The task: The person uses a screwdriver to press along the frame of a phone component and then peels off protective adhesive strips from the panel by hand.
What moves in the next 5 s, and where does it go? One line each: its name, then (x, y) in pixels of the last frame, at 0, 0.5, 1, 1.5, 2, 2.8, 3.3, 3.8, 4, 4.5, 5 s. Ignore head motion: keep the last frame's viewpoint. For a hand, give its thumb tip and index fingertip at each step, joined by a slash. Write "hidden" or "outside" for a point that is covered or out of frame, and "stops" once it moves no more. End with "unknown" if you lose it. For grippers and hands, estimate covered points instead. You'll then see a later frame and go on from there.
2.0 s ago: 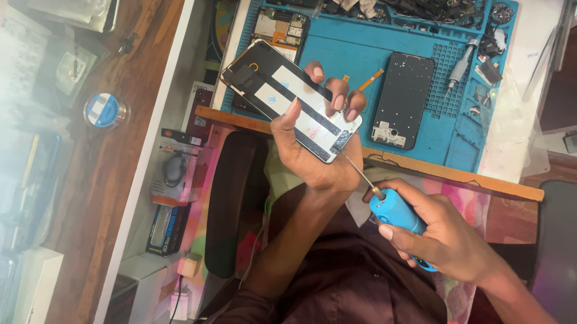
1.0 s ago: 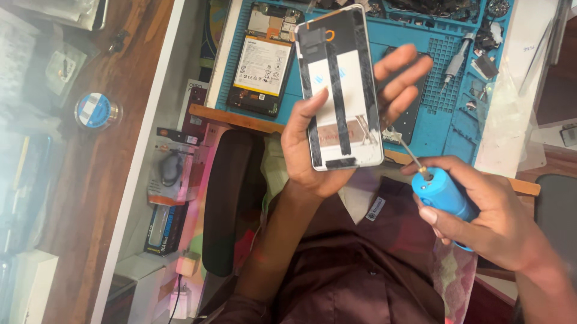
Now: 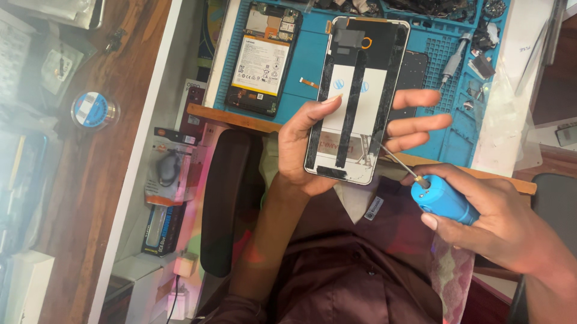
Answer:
black and white phone display panel: (356, 100) (354, 93) (348, 90) (346, 87) (344, 86) (342, 87) (338, 88) (337, 89) stops
blue electric screwdriver: (441, 199) (432, 202) (433, 193) (431, 191) (431, 188) (430, 184) (426, 183) (427, 183) (427, 183) (424, 178) (423, 177)
left hand: (332, 89)/(416, 87) (336, 89)/(401, 93) (330, 85)/(394, 96) (331, 84)/(391, 98) (330, 85)/(389, 99) (330, 88)/(380, 84) (326, 91)/(372, 70) (327, 92)/(366, 66) (327, 92)/(367, 65) (329, 95)/(368, 65) (332, 97)/(372, 65)
right hand: (428, 222)/(416, 183) (426, 225)/(411, 185) (423, 216)/(411, 177) (415, 209)/(410, 175) (416, 207)/(412, 172) (411, 201)/(415, 169) (408, 199)/(413, 168) (407, 197)/(415, 167) (406, 196)/(416, 166) (404, 195)/(411, 166) (402, 191)/(412, 159)

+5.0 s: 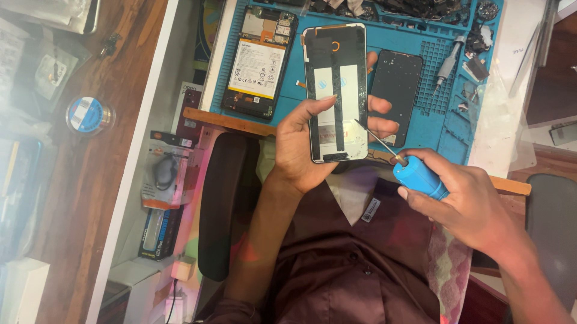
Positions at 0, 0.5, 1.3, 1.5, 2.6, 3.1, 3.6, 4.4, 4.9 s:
blue electric screwdriver: (418, 176) (417, 174) (416, 177) (417, 177) (414, 169) (424, 167) stops
left hand: (327, 98)/(366, 66) (335, 106)/(374, 73) (369, 127)/(376, 73) (372, 129)/(380, 69) (373, 124)/(372, 74) (372, 126)/(376, 78) (369, 132)/(381, 93) (372, 138)/(385, 112) (371, 137)/(384, 108)
right hand: (397, 191)/(407, 158) (399, 189)/(407, 156) (394, 190)/(403, 157) (397, 191)/(404, 156) (396, 183)/(403, 136) (410, 183)/(415, 137) (409, 187)/(411, 134) (415, 185)/(413, 127) (414, 188)/(411, 131)

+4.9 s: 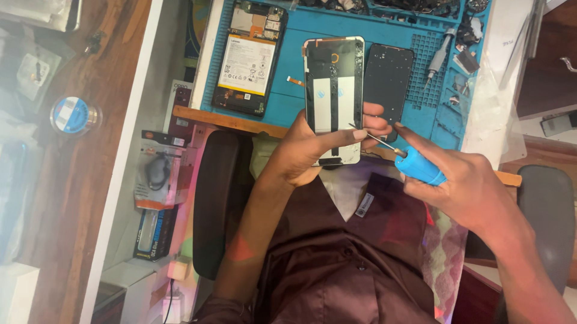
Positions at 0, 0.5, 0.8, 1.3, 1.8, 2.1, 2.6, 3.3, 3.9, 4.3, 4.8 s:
black and white phone display panel: (334, 101) (332, 99) (330, 97) (332, 101) (335, 103) (334, 105) (332, 102) (335, 103) (333, 103) (331, 106) (347, 102)
blue electric screwdriver: (417, 166) (416, 167) (416, 165) (416, 165) (419, 165) (417, 165) (413, 162) (417, 160) (402, 163) (406, 161) (421, 158)
right hand: (407, 185)/(403, 129) (406, 183)/(404, 127) (406, 181)/(406, 124) (405, 181)/(404, 123) (408, 181)/(406, 124) (405, 180)/(405, 123) (400, 176)/(402, 121) (403, 173)/(407, 120) (389, 177)/(395, 136) (394, 176)/(395, 128) (409, 173)/(411, 122)

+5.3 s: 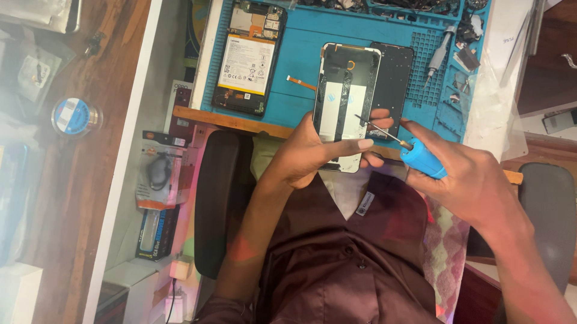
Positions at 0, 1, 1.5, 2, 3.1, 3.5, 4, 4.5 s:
black and white phone display panel: (345, 107) (340, 100) (341, 96) (344, 86) (348, 83) (346, 83) (341, 81) (341, 77)
blue electric screwdriver: (422, 158) (402, 168) (408, 165) (397, 167) (396, 162) (403, 160) (406, 161) (399, 165)
left hand: (368, 146)/(378, 109) (334, 117)/(344, 78) (335, 116)/(344, 84) (337, 114)/(343, 75) (343, 110)/(346, 75) (342, 109)/(347, 72) (337, 108)/(340, 71) (337, 104)/(341, 70)
right hand: (409, 174)/(410, 123) (389, 182)/(389, 134) (394, 181)/(393, 134) (381, 180)/(384, 144) (380, 173)/(384, 143) (387, 171)/(392, 139) (389, 175)/(395, 138) (383, 177)/(389, 140)

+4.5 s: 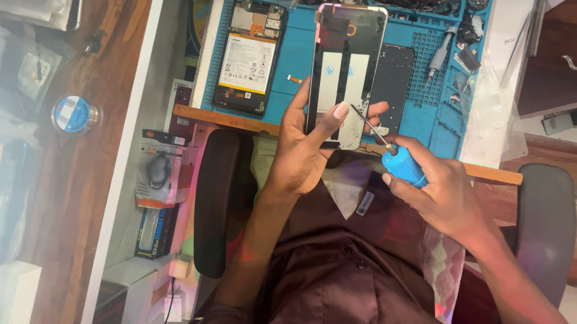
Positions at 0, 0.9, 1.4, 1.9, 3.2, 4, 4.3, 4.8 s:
black and white phone display panel: (345, 77) (324, 86) (324, 89) (324, 92) (333, 99) (342, 103) (343, 103) (347, 106)
blue electric screwdriver: (402, 166) (390, 172) (395, 168) (403, 164) (413, 164) (412, 163) (412, 162) (423, 162)
left hand: (340, 104)/(345, 70) (365, 120)/(347, 71) (358, 120)/(357, 86) (357, 120)/(353, 83) (360, 128)/(358, 85) (365, 133)/(366, 96) (366, 133)/(369, 100) (360, 143)/(367, 111)
right hand: (386, 178)/(392, 141) (372, 182)/(376, 148) (377, 180)/(381, 146) (387, 177)/(391, 141) (399, 181)/(401, 138) (397, 179)/(401, 137) (399, 179)/(399, 133) (411, 180)/(407, 129)

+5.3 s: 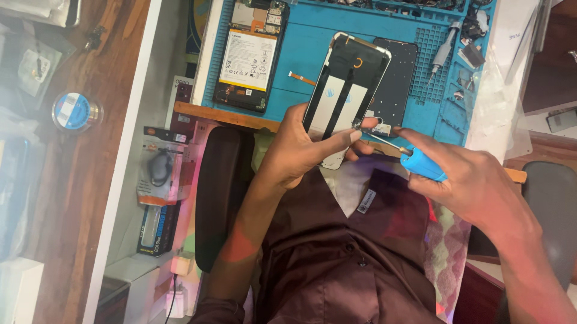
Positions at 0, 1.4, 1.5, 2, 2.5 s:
black and white phone display panel: (343, 100) (349, 104) (349, 103) (342, 98) (332, 93)
blue electric screwdriver: (422, 164) (410, 160) (410, 159) (411, 162) (392, 167)
left hand: (357, 131)/(363, 115) (366, 139)/(369, 122) (368, 139)/(369, 117) (357, 116)/(368, 92) (366, 120)/(367, 91)
right hand: (412, 183)/(404, 131) (397, 176)/(395, 126) (397, 174)/(395, 125) (393, 176)/(399, 134) (379, 179)/(383, 147)

